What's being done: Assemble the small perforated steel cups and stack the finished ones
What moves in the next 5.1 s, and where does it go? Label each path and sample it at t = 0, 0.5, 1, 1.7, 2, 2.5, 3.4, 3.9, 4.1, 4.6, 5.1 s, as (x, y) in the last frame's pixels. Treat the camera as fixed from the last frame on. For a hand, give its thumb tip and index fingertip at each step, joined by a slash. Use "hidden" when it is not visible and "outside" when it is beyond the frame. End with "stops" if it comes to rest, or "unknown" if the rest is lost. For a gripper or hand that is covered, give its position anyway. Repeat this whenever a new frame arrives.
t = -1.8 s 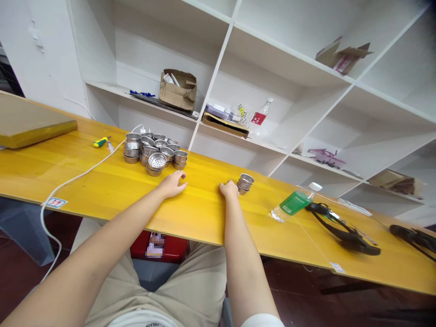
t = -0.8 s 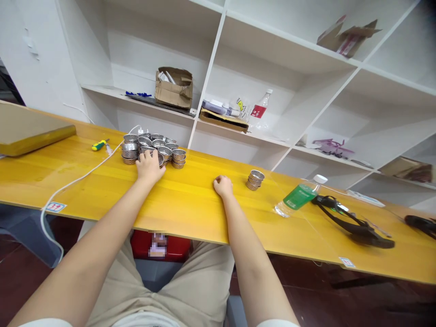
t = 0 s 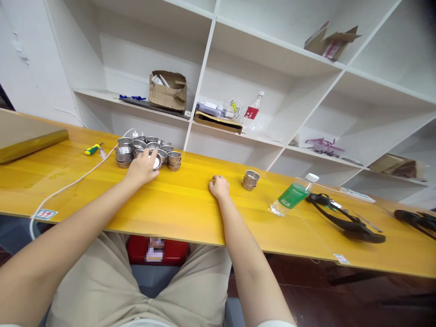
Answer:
small perforated steel cup: (156, 162) (185, 172) (181, 172) (169, 171) (163, 171) stops
left hand: (157, 169)/(157, 151) (187, 180)/(188, 167) (183, 181)/(183, 162) (173, 176)/(178, 165) (186, 182)/(187, 163) (185, 180)/(186, 168) (187, 187)/(188, 172) (188, 187)/(188, 172) (189, 187)/(187, 176) stops
right hand: (213, 181)/(212, 178) (193, 169)/(188, 172) (187, 174)/(187, 179) (192, 172)/(192, 178) (189, 172)/(193, 179) (181, 173)/(181, 177) (184, 171)/(188, 181) (182, 174)/(186, 181) (183, 173)/(189, 180) (196, 169)/(196, 175) (199, 174)/(196, 175)

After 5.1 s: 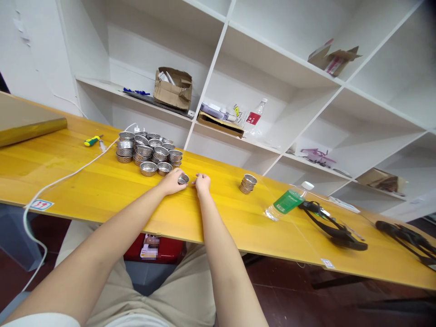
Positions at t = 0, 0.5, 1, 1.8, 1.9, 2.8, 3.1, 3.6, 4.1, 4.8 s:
right hand: (199, 174)/(196, 175) (201, 172)/(196, 174) (194, 172)/(191, 171) (192, 173)/(188, 170) (191, 173)/(188, 170) (188, 177)/(181, 176) (187, 176)/(182, 175) (188, 176)/(182, 176) (188, 176)/(182, 178) (191, 177)/(190, 177)

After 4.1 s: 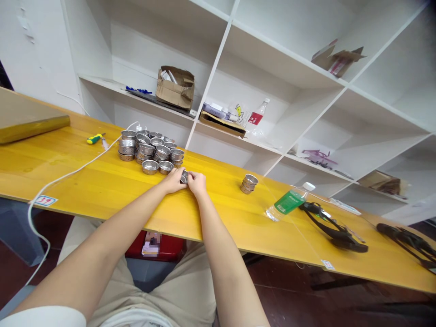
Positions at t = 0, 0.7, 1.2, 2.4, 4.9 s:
small perforated steel cup: (166, 167) (166, 167) (166, 167) (166, 167) (185, 171)
left hand: (186, 185)/(187, 170) (190, 184)/(189, 169) (188, 184)/(190, 171) (191, 185)/(189, 171) (184, 179)/(183, 179)

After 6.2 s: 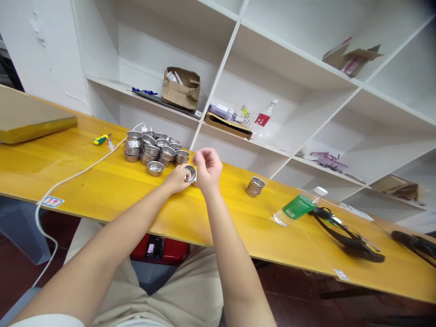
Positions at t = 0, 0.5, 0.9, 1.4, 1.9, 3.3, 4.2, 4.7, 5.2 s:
small perforated steel cup: (196, 182) (196, 182) (196, 182) (196, 182) (196, 182) (190, 178) stops
left hand: (190, 181)/(188, 180) (188, 176)/(191, 166) (188, 177)/(192, 163) (188, 177)/(188, 163) (194, 178)/(188, 162) (193, 182)/(190, 166) stops
right hand: (196, 163)/(191, 166) (192, 168)/(192, 171) (193, 168)/(191, 168) (196, 169)/(193, 167) (211, 171)/(207, 174) (207, 180)/(206, 181) (195, 173)/(190, 176) stops

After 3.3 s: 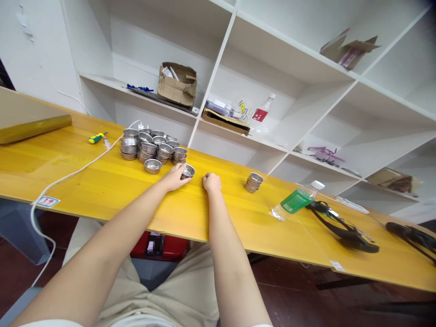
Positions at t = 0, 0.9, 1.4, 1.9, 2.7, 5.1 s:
left hand: (191, 179)/(188, 163) (190, 178)/(189, 164) (190, 179)/(187, 162) (190, 175)/(187, 163) (191, 179)/(188, 163) (164, 167)/(164, 157)
right hand: (205, 177)/(204, 178) (193, 170)/(188, 173) (193, 170)/(188, 173) (193, 168)/(190, 175) (192, 169)/(189, 171) (196, 164)/(194, 167)

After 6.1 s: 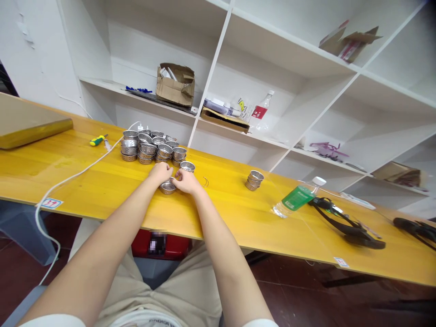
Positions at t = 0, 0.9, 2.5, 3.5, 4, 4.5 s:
small perforated steel cup: (187, 167) (187, 167) (187, 167) (187, 167) (177, 173) (178, 174)
small perforated steel cup: (168, 186) (178, 169) (173, 160) (175, 165) stops
left hand: (172, 169)/(170, 174) (183, 160)/(181, 165) (168, 156)/(169, 156) (171, 158)/(174, 158) (184, 167)/(182, 160) (182, 166)/(182, 161)
right hand: (172, 181)/(175, 179) (182, 165)/(183, 166) (194, 163)/(195, 170) (181, 164)/(184, 173) (186, 164)/(186, 171) (187, 166)/(186, 172)

